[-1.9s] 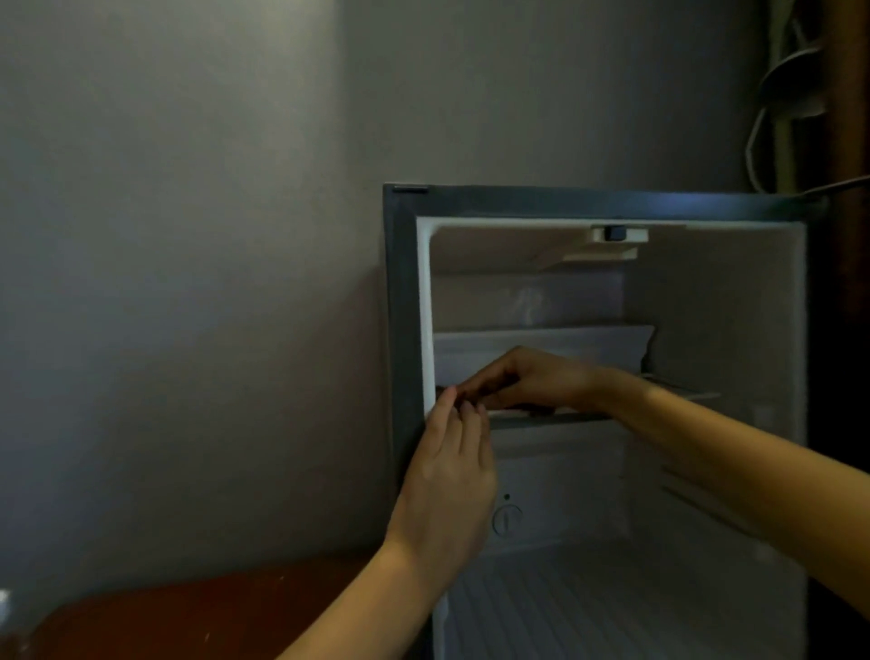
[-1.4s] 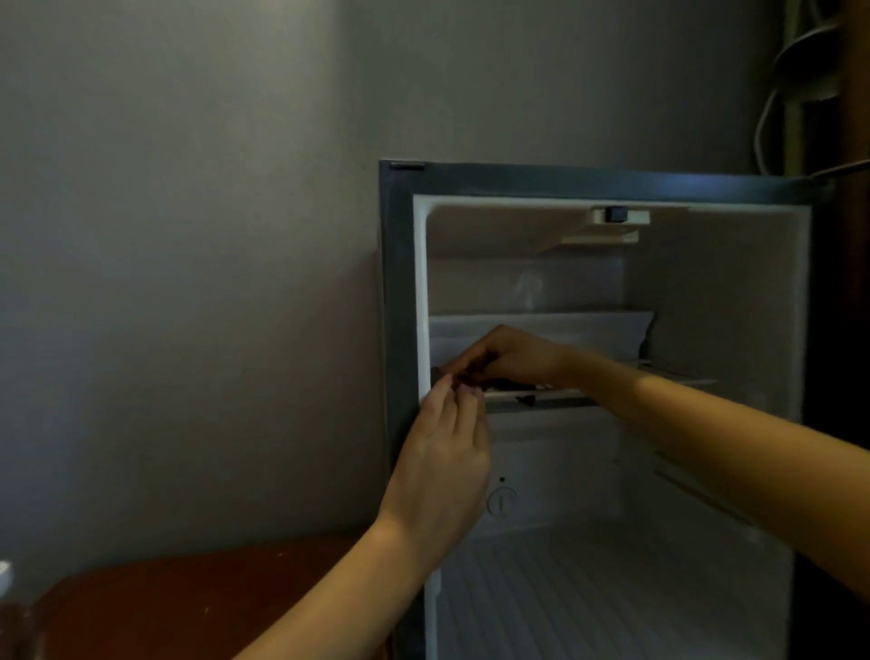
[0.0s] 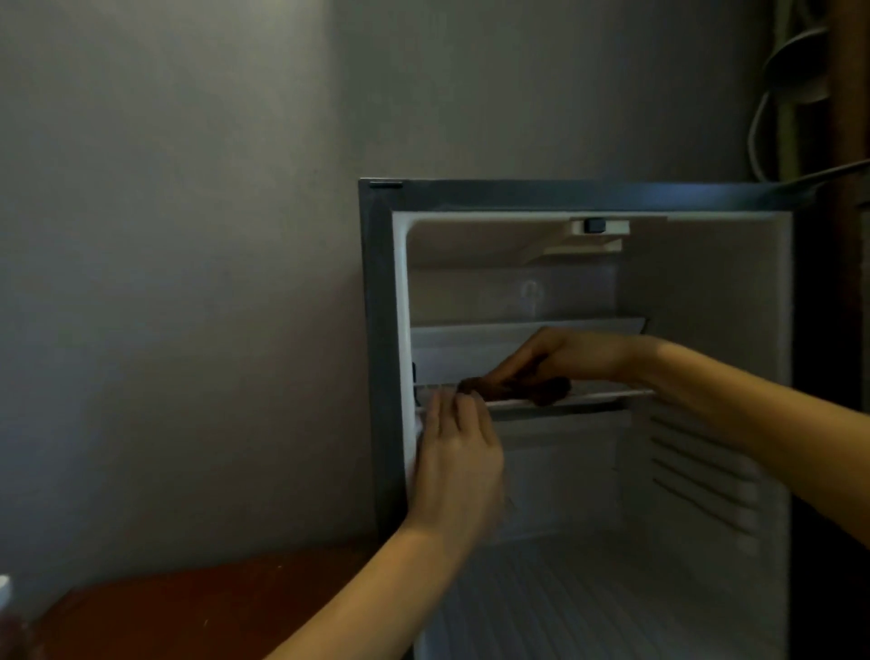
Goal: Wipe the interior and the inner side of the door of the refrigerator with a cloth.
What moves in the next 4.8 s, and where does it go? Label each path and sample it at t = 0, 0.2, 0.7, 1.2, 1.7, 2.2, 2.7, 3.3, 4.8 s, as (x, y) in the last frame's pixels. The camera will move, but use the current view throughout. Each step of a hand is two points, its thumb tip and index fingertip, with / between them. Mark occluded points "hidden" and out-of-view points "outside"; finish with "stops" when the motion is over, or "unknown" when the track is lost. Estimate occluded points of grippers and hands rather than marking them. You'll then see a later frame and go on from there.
brown cloth: (523, 389) (513, 379) (544, 388) (582, 380) (598, 402) (615, 403) (622, 352) (647, 399) (666, 392)
left hand: (475, 479)/(448, 412) (479, 464)/(462, 434) (479, 452)/(465, 428) (470, 464)/(465, 427) (465, 468)/(463, 430) (477, 485)/(489, 414) (496, 437)/(504, 366) (485, 431)/(503, 372) (478, 431)/(503, 369)
right hand: (528, 379)/(490, 382) (531, 381)/(494, 373) (543, 385)/(503, 391) (562, 359)/(526, 364) (587, 383)/(535, 386) (583, 384)/(546, 386) (640, 352)/(588, 344) (610, 380)/(574, 375) (637, 375)/(614, 371)

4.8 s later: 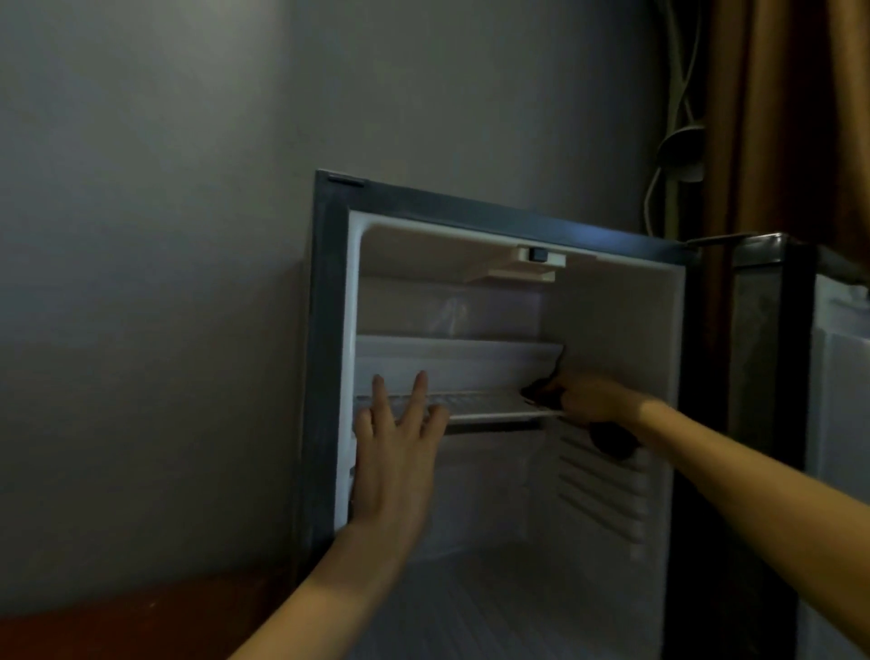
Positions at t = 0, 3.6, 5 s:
brown cloth: (578, 414) (557, 496) (453, 466)
left hand: (409, 446)/(439, 384) (422, 402)/(420, 422) (422, 404)/(413, 423)
right hand: (555, 397)/(535, 392) (571, 521)/(554, 478) (445, 447)/(432, 419)

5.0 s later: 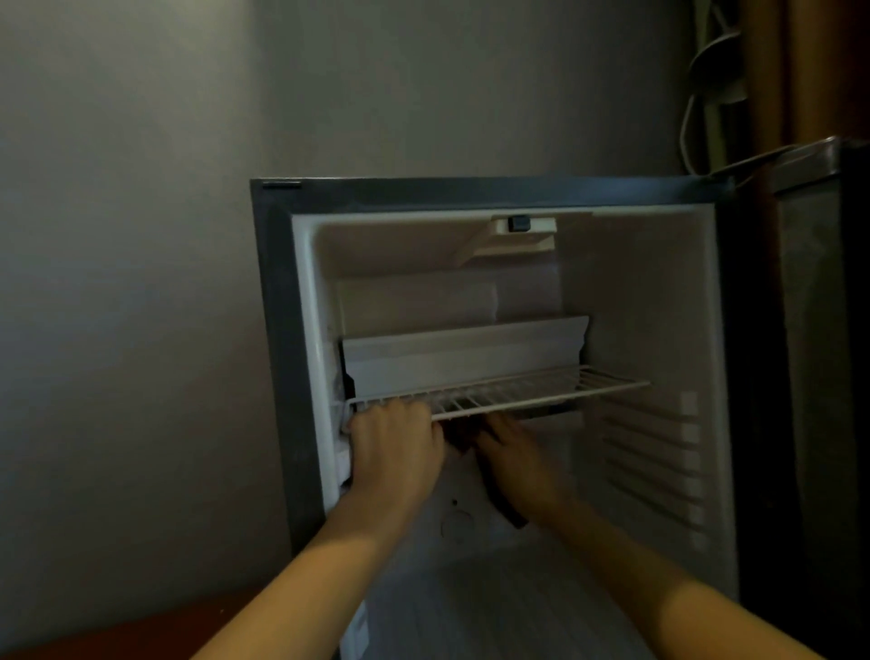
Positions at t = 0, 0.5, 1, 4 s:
brown cloth: (481, 460) (547, 450) (526, 432) (483, 505)
right hand: (471, 441)/(454, 413) (530, 438)/(548, 394) (515, 439)/(516, 414) (468, 434)/(459, 419)

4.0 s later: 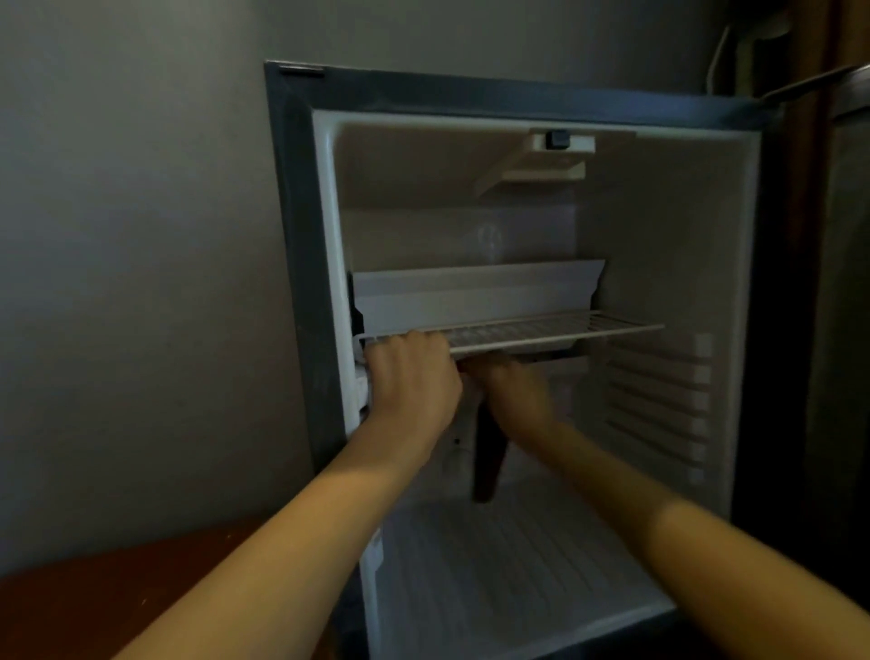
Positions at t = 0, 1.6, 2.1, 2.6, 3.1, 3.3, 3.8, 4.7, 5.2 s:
brown cloth: (488, 442) hidden hidden (564, 378) (556, 408) (569, 390) (526, 423) (504, 473) (570, 349)
left hand: (436, 337)/(437, 357) (437, 338)/(434, 359) (435, 341)/(433, 362) (435, 339)/(430, 362) (436, 339)/(429, 365) (440, 339)/(433, 362) (438, 339)/(431, 363) (438, 339)/(438, 359) (439, 371)/(429, 329)
right hand: (476, 374)/(466, 360) (416, 407)/(418, 393) (425, 385)/(422, 377) (572, 382)/(565, 361) (576, 383)/(594, 371) (556, 380)/(577, 356) (555, 412)/(567, 390) (522, 431)/(527, 418) (643, 264)/(607, 263)

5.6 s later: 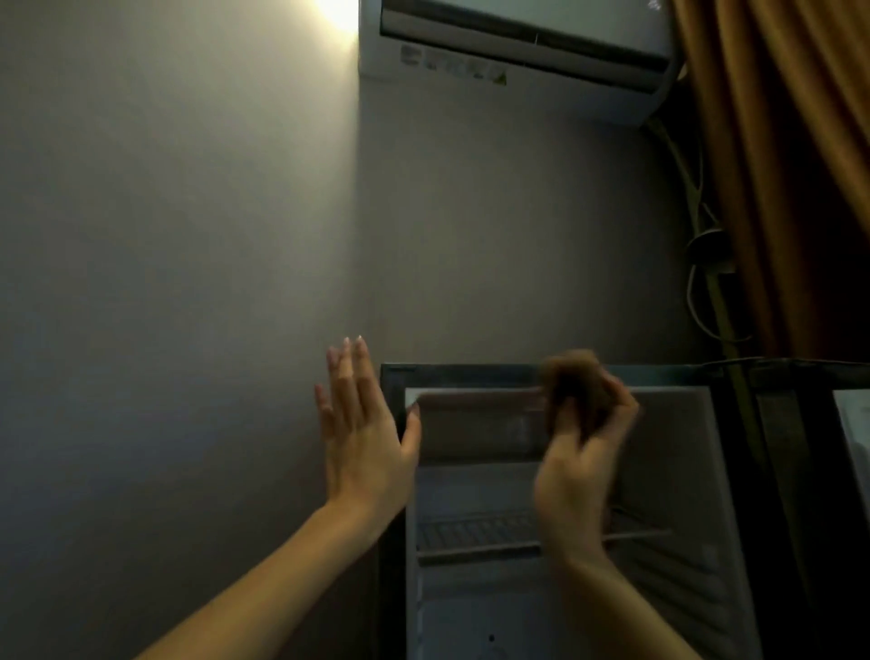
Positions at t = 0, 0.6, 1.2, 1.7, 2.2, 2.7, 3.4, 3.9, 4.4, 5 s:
brown cloth: (574, 392) (422, 462) (429, 473) (429, 498) (425, 478) (424, 460) (435, 450) (471, 455) (426, 445) (489, 522)
left hand: (417, 401)/(356, 337) (404, 412)/(375, 355) (413, 414)/(389, 361) (413, 423)/(411, 368) (408, 426)/(408, 368) (412, 421)/(408, 367) (407, 426)/(410, 367) (399, 424)/(406, 365) (408, 422)/(403, 367) (423, 438)/(420, 385)
right hand: (568, 395)/(589, 366) (422, 412)/(395, 412) (430, 419)/(410, 417) (415, 412)/(393, 418) (419, 410)/(403, 412) (445, 402)/(435, 396) (476, 393)/(461, 394) (490, 404)/(478, 397) (446, 405)/(424, 407) (512, 453)/(494, 429)

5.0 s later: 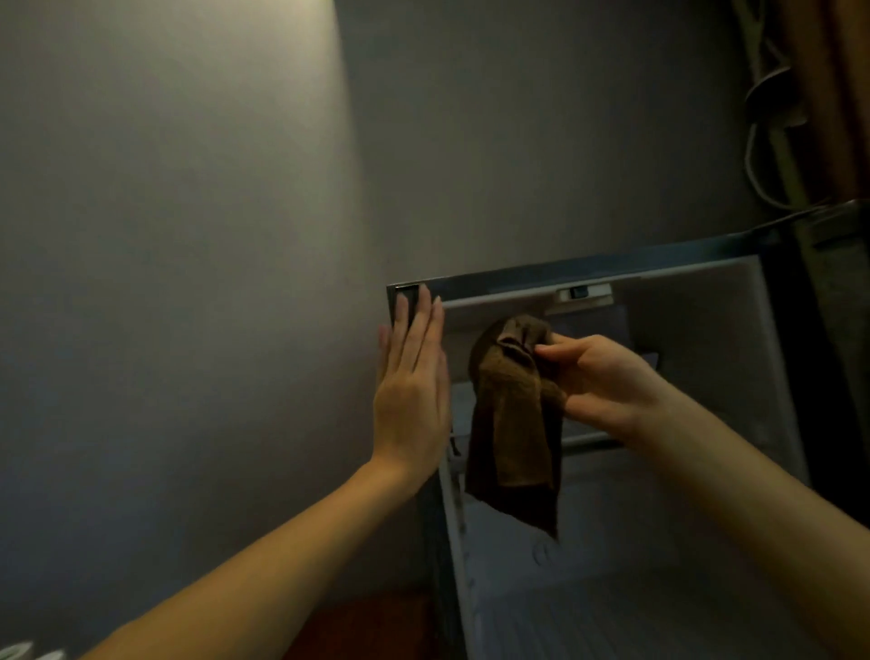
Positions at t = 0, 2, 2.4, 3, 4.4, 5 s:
brown cloth: (514, 422) (479, 341) (463, 336) (462, 340) (494, 328) (505, 330)
left hand: (438, 352)/(428, 300) (440, 288)/(461, 266) (442, 285)/(461, 268) (436, 289)/(458, 268) (476, 265)/(475, 279) (484, 263)/(478, 279)
right hand: (532, 354)/(509, 333) (484, 336)/(478, 343) (458, 340)/(455, 344) (459, 335)/(448, 339) (471, 334)/(471, 321) (514, 314)/(503, 316)

